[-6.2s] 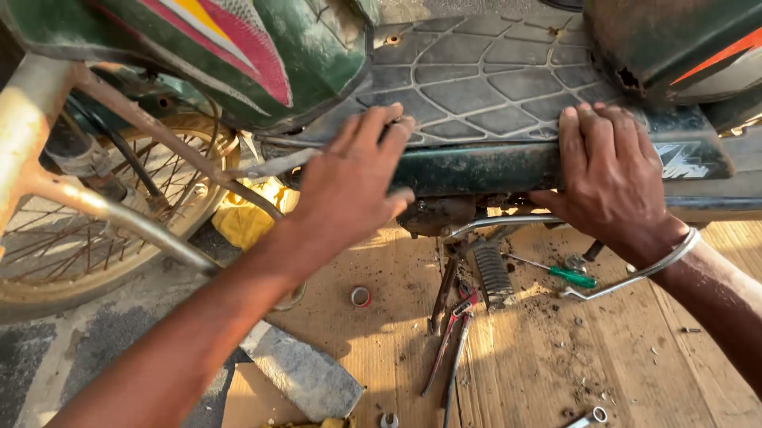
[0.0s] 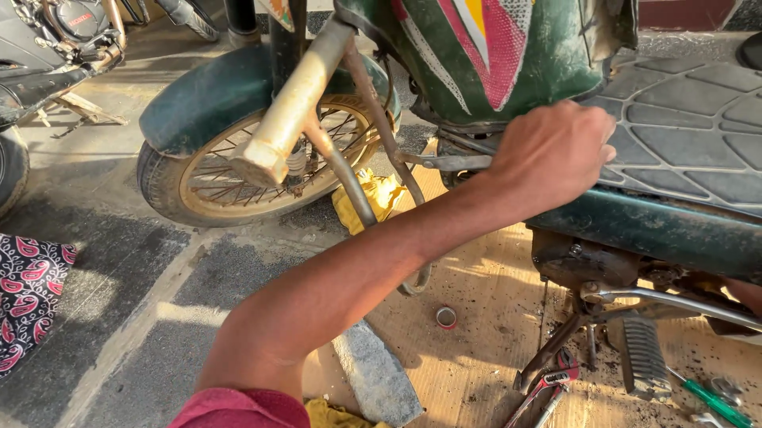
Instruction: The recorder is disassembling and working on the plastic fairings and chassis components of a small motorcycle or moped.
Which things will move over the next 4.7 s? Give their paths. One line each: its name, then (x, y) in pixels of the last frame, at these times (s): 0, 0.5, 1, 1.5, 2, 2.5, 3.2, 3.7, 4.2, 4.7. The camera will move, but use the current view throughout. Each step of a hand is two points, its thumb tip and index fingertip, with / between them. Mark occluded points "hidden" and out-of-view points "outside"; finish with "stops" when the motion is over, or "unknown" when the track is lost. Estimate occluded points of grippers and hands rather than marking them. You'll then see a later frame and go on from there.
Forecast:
small open-end wrench: hidden hidden hidden hidden outside outside outside outside outside (716, 339)
left hand: (607, 147)/(581, 158) (582, 139)/(599, 136) (599, 127)/(588, 136) (606, 137)/(622, 128) outside outside outside outside (704, 334)/(660, 303) (678, 384)/(656, 381)

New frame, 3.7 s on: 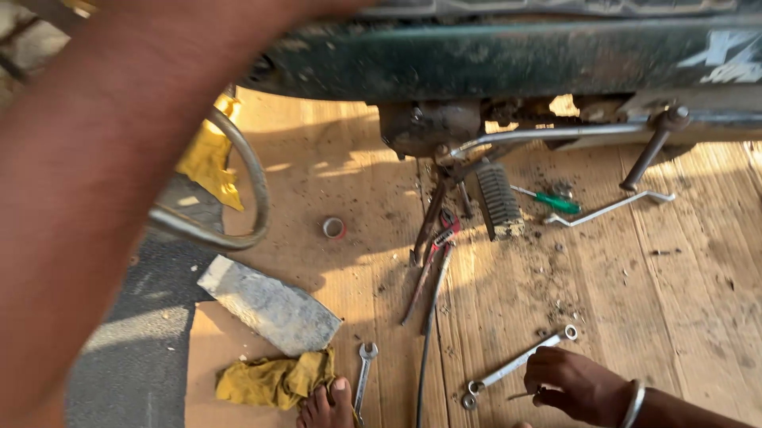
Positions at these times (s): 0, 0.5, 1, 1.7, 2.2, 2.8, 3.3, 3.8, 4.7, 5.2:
small open-end wrench: (527, 394) (581, 286) (542, 178) outside outside outside outside outside (400, 66) (394, 66)
left hand: (352, 379)/(336, 376) (534, 172)/(490, 156) (526, 229)/(508, 233) (344, 88)/outside (380, 90)/(386, 7) (351, 63)/outside (357, 41)/outside (375, 23)/outside (383, 0)/(388, 7) (319, 34)/(368, 27)
right hand: (536, 401)/(539, 389) (605, 273)/(595, 258) (534, 193)/(520, 206) outside outside outside outside (451, 30)/outside (415, 104)/(441, 90) (427, 96)/(435, 83)

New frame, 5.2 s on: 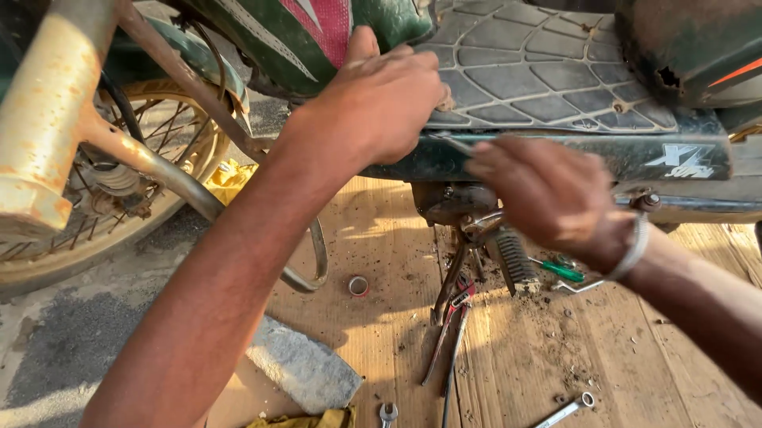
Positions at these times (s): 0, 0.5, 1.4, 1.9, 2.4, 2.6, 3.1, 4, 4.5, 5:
small open-end wrench: (467, 150) (496, 111) (492, 93) (488, 79) (446, 126) (435, 118) (451, 138) (484, 71) (471, 63) (436, 51)
left hand: (389, 114)/(423, 110) (408, 109)/(434, 92) (457, 102)/(449, 102) (456, 104)/(451, 83) (427, 132)/(426, 112) (432, 101)/(437, 100) (425, 112)/(435, 104) (445, 128)/(442, 76) (447, 126)/(447, 71) (452, 125)/(447, 92)
right hand: (476, 164)/(481, 155) (522, 114)/(529, 128) (526, 112)/(501, 97) (521, 79)/(495, 72) (453, 172)/(446, 146) (408, 167)/(419, 149) (455, 183)/(447, 173) (518, 47)/(515, 46) (485, 33)/(486, 43) (427, 29)/(429, 9)

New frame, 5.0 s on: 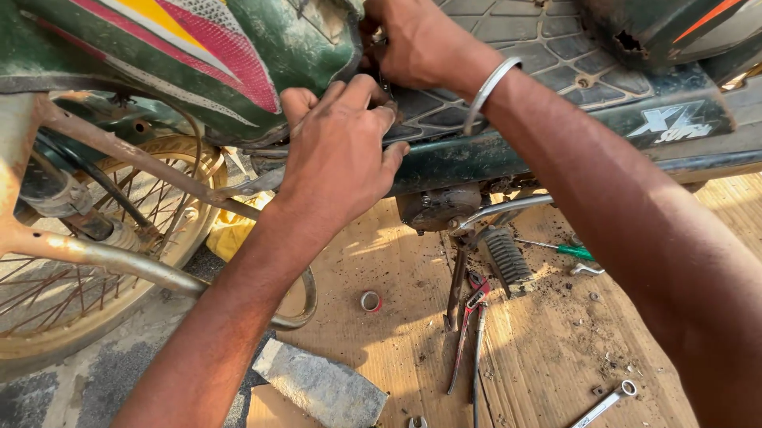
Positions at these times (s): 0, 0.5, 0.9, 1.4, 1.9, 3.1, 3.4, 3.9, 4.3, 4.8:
small open-end wrench: (383, 74) (388, 76) (440, 99) (381, 135) (432, 85) (421, 72) (419, 74) (518, 283) (577, 408) (530, 406)
left hand: (401, 153)/(390, 120) (403, 160)/(387, 112) (364, 159)/(397, 110) (354, 142)/(407, 106) (341, 123)/(386, 70) (343, 167)/(389, 121) (341, 168)/(392, 113) (497, 178)/(538, 86) (529, 106)/(547, 83) (552, 165)/(556, 138)
right hand: (368, 54)/(367, 34) (382, 52)/(381, 43) (475, 109)/(463, 91) (353, 191)/(373, 188) (436, 46)/(442, 73) (423, 36)/(450, 44) (427, 54)/(447, 46) (737, 171)/(726, 182) (596, 405)/(596, 405) (559, 391)/(554, 390)

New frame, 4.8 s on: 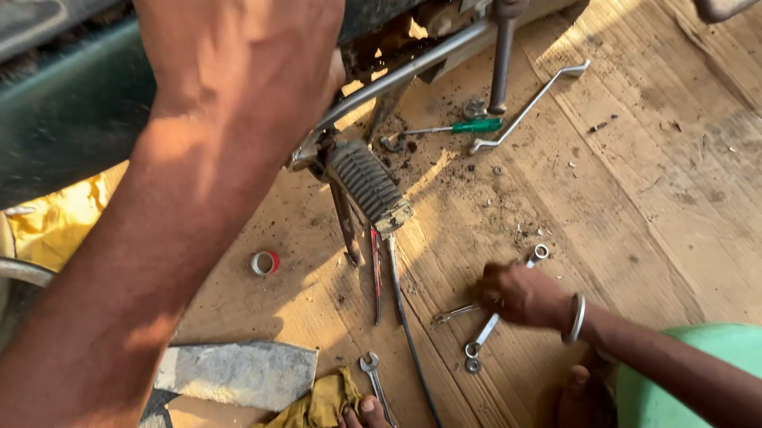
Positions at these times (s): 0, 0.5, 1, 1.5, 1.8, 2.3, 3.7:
left hand: (379, 49)/(367, 2) (344, 71)/(303, 15) (369, 13)/outside outside outside outside outside
right hand: (478, 298)/(474, 297) (504, 191)/(507, 174) (509, 185)/(509, 178) (503, 185)/(501, 178) (509, 185)/(501, 180) (491, 198)/(491, 193) (453, 228)/(452, 223)

